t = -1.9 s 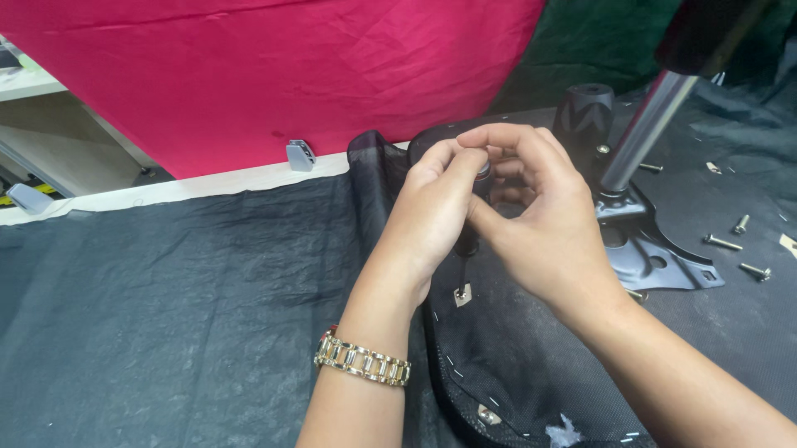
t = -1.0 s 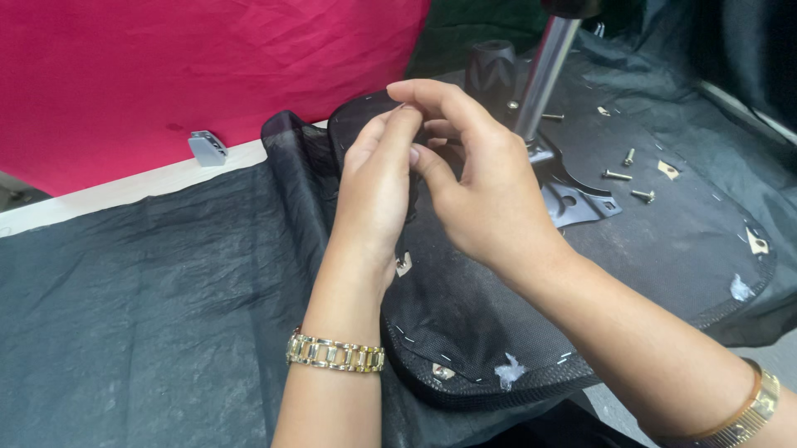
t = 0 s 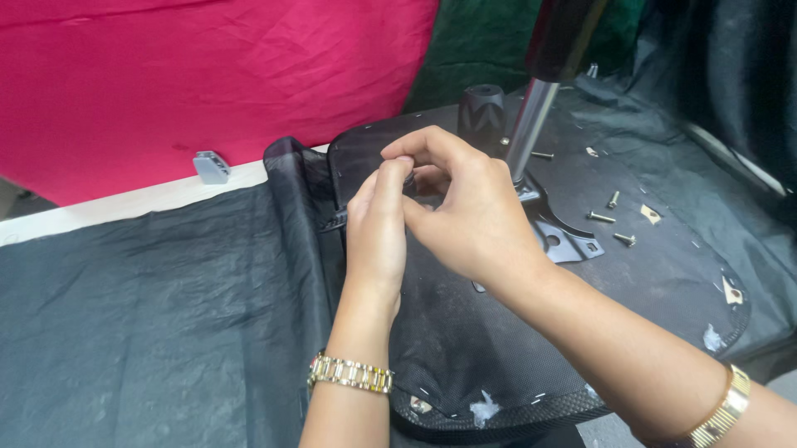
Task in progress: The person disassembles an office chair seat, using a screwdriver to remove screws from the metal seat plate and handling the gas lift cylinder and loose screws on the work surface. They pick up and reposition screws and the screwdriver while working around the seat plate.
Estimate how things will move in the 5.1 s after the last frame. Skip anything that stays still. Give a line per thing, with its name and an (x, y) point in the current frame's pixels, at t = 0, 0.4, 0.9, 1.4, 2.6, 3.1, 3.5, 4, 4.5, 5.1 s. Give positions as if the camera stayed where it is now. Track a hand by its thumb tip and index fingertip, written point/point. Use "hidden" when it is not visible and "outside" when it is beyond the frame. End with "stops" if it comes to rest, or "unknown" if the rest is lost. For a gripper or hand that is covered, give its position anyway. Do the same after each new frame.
black-handled screwdriver with silver cap: (408, 189) hidden hidden hidden (345, 232) (343, 235) (378, 236) (363, 236) (355, 241) (348, 243)
left hand: (397, 163)/(426, 165) (413, 168)/(430, 168) (423, 161)/(435, 159) (440, 161)/(454, 165) (328, 156)/(351, 133) (323, 143)/(354, 123) (359, 150)/(381, 143) (351, 152)/(379, 169) (336, 149)/(356, 157) (330, 152)/(356, 160)
right hand: (394, 194)/(391, 154) (416, 197)/(413, 161) (419, 190)/(421, 159) (430, 186)/(441, 144) (331, 223)/(324, 156) (330, 206)/(305, 126) (367, 197)/(358, 121) (355, 201)/(336, 137) (336, 209)/(308, 141) (331, 214)/(313, 145)

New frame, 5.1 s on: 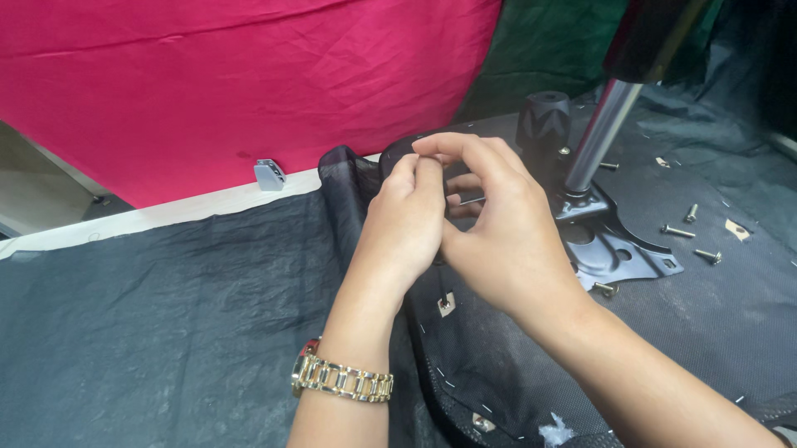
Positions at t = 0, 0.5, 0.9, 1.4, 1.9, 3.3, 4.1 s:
left hand: (430, 154)/(447, 163) (448, 167)/(431, 188) (445, 171)/(432, 204) (443, 176)/(444, 199) (450, 170)/(473, 135) (467, 190)/(447, 161) (461, 178)/(450, 150)
right hand: (429, 216)/(420, 146) (436, 217)/(424, 143) (438, 214)/(421, 169) (436, 210)/(429, 171) (435, 228)/(431, 174) (449, 216)/(433, 182) (454, 191)/(425, 168)

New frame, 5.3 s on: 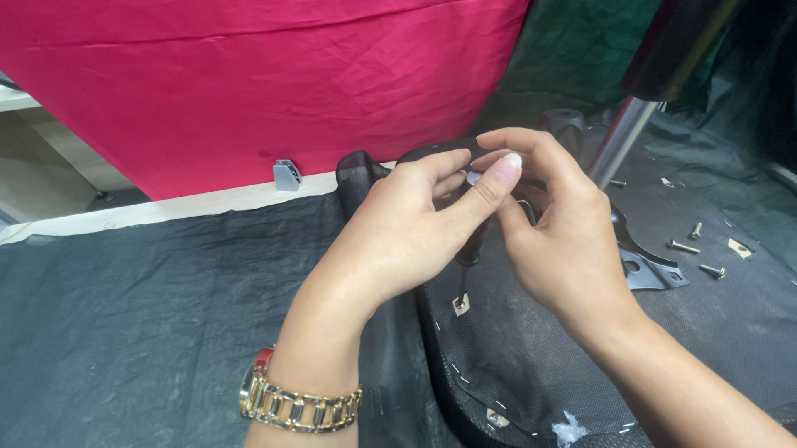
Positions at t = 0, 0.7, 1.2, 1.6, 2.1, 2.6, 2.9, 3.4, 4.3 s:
black-handled screwdriver with silver cap: (472, 243) (460, 256) (488, 231) (468, 227) (466, 226) (478, 221) (484, 218) (473, 226) (476, 230)
left hand: (511, 163)/(485, 161) (513, 164)/(451, 169) (471, 112)/(477, 149) (423, 83)/(446, 114) (432, 90)/(476, 100) (473, 110)/(502, 117) (510, 188)/(505, 153) (497, 200)/(474, 170) (492, 210)/(485, 185)
right hand: (493, 188)/(486, 143) (464, 181)/(458, 150) (482, 163)/(472, 144) (472, 170)/(474, 116) (496, 125)/(473, 88) (524, 80)/(510, 55) (545, 70)/(518, 53) (467, 156)/(469, 156) (466, 170)/(468, 157)

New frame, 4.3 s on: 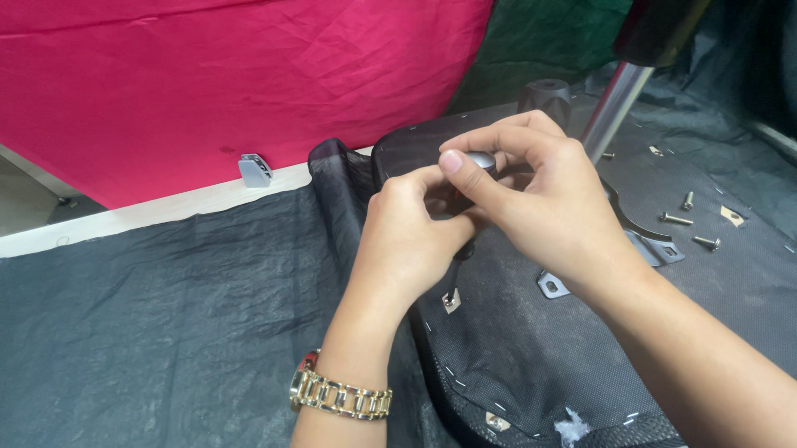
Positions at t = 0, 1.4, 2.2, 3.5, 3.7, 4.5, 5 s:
black-handled screwdriver with silver cap: (467, 234) (458, 219) (454, 231) (444, 232) (454, 237) (475, 241) (482, 246)
left hand: (484, 210)/(475, 179) (489, 204)/(479, 172) (470, 205)/(484, 166) (395, 92)/(480, 119) (446, 107)/(492, 127) (508, 158)/(511, 151) (509, 174)/(506, 164)
right hand: (450, 166)/(453, 148) (464, 176)/(449, 156) (448, 172)/(442, 158) (434, 201)/(423, 165) (444, 212)/(436, 175) (485, 192)/(470, 162) (487, 203)/(474, 164)

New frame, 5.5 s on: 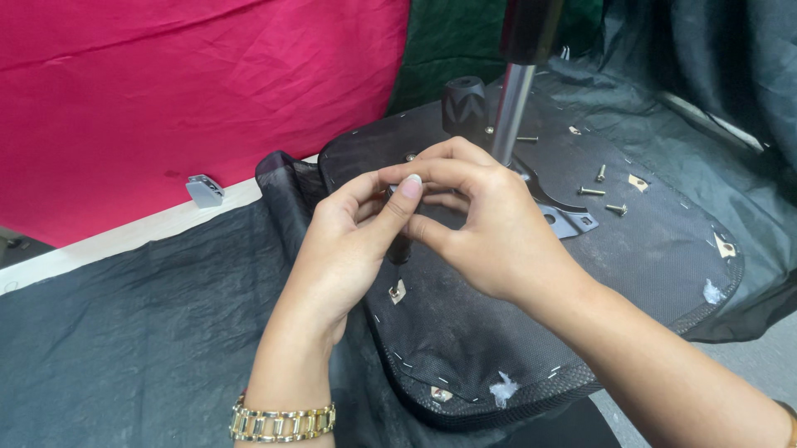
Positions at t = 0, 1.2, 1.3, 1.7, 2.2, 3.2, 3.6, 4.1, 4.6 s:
left hand: (412, 180)/(424, 179) (390, 178)/(400, 180) (386, 176)/(397, 182) (395, 178)/(406, 190) (401, 187)/(409, 203) (406, 179)/(413, 173) (417, 174)/(417, 161) (413, 176)/(406, 151) (407, 176)/(400, 153)
right hand: (399, 219)/(381, 177) (387, 212)/(364, 175) (392, 204)/(362, 171) (386, 221)/(366, 179) (387, 216)/(359, 184) (406, 206)/(365, 154) (408, 198)/(381, 165) (411, 199)/(382, 169) (400, 205)/(381, 179)

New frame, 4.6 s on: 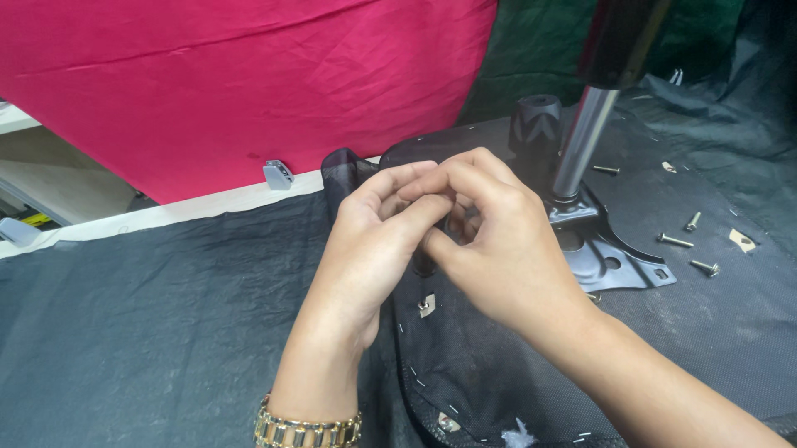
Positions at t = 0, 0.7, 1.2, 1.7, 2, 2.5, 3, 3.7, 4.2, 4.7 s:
black-handled screwdriver with silver cap: (423, 255) (420, 257) (423, 261) (421, 259) (418, 256) (413, 257) (408, 264) (420, 261) stops
left hand: (436, 199)/(438, 172) (433, 199)/(436, 177) (441, 204)/(403, 161) (434, 196)/(398, 153) (425, 194)/(411, 161) (425, 197)/(416, 167) (418, 203)/(420, 174) (438, 201)/(443, 188) (432, 202)/(439, 191) (428, 196)/(438, 191)
right hand: (425, 228)/(410, 198) (427, 222)/(393, 191) (432, 226)/(401, 194) (423, 226)/(399, 193) (425, 219)/(396, 176) (425, 226)/(383, 182) (415, 236)/(376, 192) (425, 224)/(389, 190) (424, 228)/(393, 192) (419, 228)/(397, 183)

